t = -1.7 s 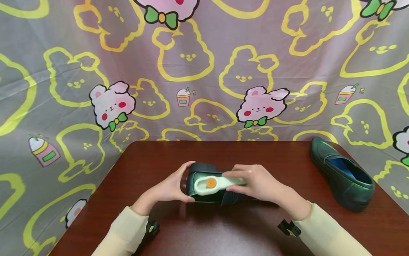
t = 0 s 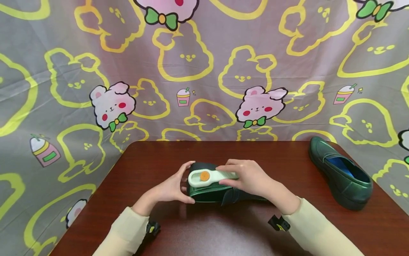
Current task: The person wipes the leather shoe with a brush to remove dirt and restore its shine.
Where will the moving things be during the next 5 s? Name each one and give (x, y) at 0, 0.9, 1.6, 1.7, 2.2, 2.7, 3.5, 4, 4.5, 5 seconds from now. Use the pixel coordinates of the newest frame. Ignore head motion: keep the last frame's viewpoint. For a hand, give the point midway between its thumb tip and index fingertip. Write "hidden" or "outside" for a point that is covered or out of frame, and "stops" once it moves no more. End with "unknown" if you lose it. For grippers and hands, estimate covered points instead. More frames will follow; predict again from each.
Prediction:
pale green shoe brush with orange cap: (212, 176) (204, 180) (206, 173) (209, 168) (240, 157) (265, 166) (274, 168) stops
dark green leather loafer: (230, 191) (227, 194) (228, 192) (230, 190) (232, 186) (232, 187) (231, 178) (229, 174) (225, 174) (202, 163)
left hand: (195, 181) (195, 181) (194, 181) (194, 182) (194, 183) (194, 186) (195, 176) (198, 176) (192, 177) (174, 170)
right hand: (218, 178) (209, 183) (211, 176) (215, 171) (245, 162) (270, 170) (279, 173) stops

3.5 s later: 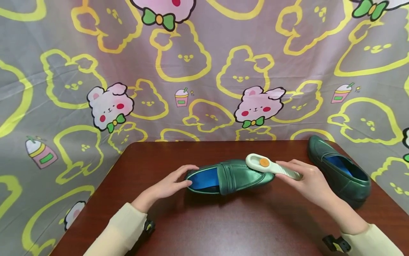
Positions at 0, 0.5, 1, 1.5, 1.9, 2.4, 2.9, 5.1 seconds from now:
pale green shoe brush with orange cap: (272, 166) (272, 166) (272, 167) (270, 168) (268, 167) (272, 166) (290, 161) (383, 167)
dark green leather loafer: (230, 178) (228, 174) (224, 173) (201, 163) (189, 159) (190, 159) (193, 155) (189, 157)
left hand: (195, 176) (197, 176) (191, 177) (173, 170) (163, 167) (168, 160) (190, 157) (335, 184)
right hand: (277, 171) (278, 171) (279, 173) (276, 173) (273, 172) (277, 171) (294, 166) (390, 169)

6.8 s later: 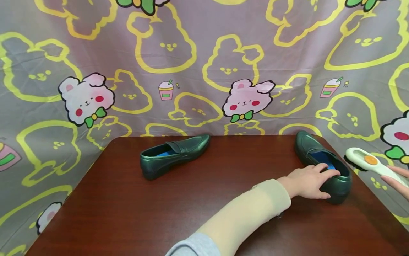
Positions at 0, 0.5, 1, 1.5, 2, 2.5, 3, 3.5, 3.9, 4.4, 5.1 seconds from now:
pale green shoe brush with orange cap: (380, 167) (375, 166) (361, 162) (353, 162) (343, 159) (327, 158) (304, 157) (283, 162) (278, 164) (275, 165) (270, 165)
dark green leather loafer: (324, 164) (315, 166) (306, 166) (298, 168) (287, 170) (272, 173) (256, 178) (239, 181) (230, 184) stops
left hand: (337, 186) (317, 178) (291, 168) (275, 170) (262, 171) (246, 174) (226, 175) (207, 174) (196, 175) (196, 179) (199, 179)
right hand: (385, 168) (382, 168) (370, 166) (361, 162) (351, 160) (333, 160) (309, 160) (289, 165) (284, 167) (281, 169) (275, 169)

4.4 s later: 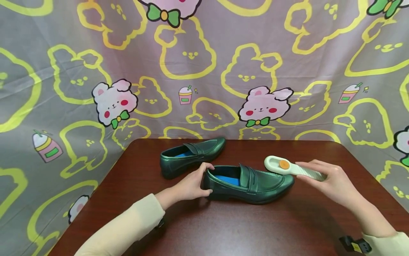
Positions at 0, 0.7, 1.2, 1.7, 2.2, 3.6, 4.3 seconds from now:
pale green shoe brush with orange cap: (293, 169) (287, 168) (291, 170) (292, 171) (290, 171) (267, 158) (224, 167)
dark green leather loafer: (248, 185) (248, 184) (247, 183) (245, 176) (244, 175) (245, 177) (243, 182)
left hand: (213, 180) (216, 179) (220, 177) (217, 169) (215, 173) (212, 176) (212, 176)
right hand: (298, 172) (293, 172) (295, 173) (297, 174) (295, 174) (272, 162) (228, 170)

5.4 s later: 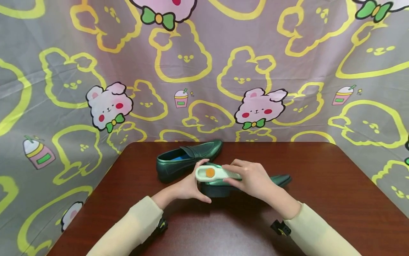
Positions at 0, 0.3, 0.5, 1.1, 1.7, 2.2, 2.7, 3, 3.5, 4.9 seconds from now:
pale green shoe brush with orange cap: (218, 174) (225, 166) (221, 183) (227, 169) (234, 158) (229, 180) (235, 172) (232, 177) (236, 174) (248, 158)
dark green leather loafer: (236, 186) (241, 182) (233, 179) (239, 181) (241, 178) (236, 181) (240, 182) (237, 184) (239, 183) (240, 179)
right hand: (223, 176) (229, 170) (227, 182) (233, 172) (239, 162) (234, 180) (240, 174) (238, 178) (242, 176) (252, 164)

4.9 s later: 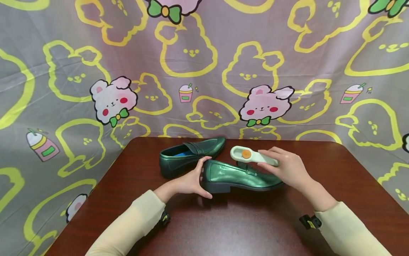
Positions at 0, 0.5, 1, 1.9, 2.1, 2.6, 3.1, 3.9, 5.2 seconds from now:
pale green shoe brush with orange cap: (254, 156) (247, 174) (256, 170) (258, 180) (254, 188) (277, 160) (263, 180) (262, 178) (272, 168)
right hand: (258, 162) (252, 176) (261, 173) (263, 182) (260, 188) (280, 166) (269, 181) (268, 180) (278, 171)

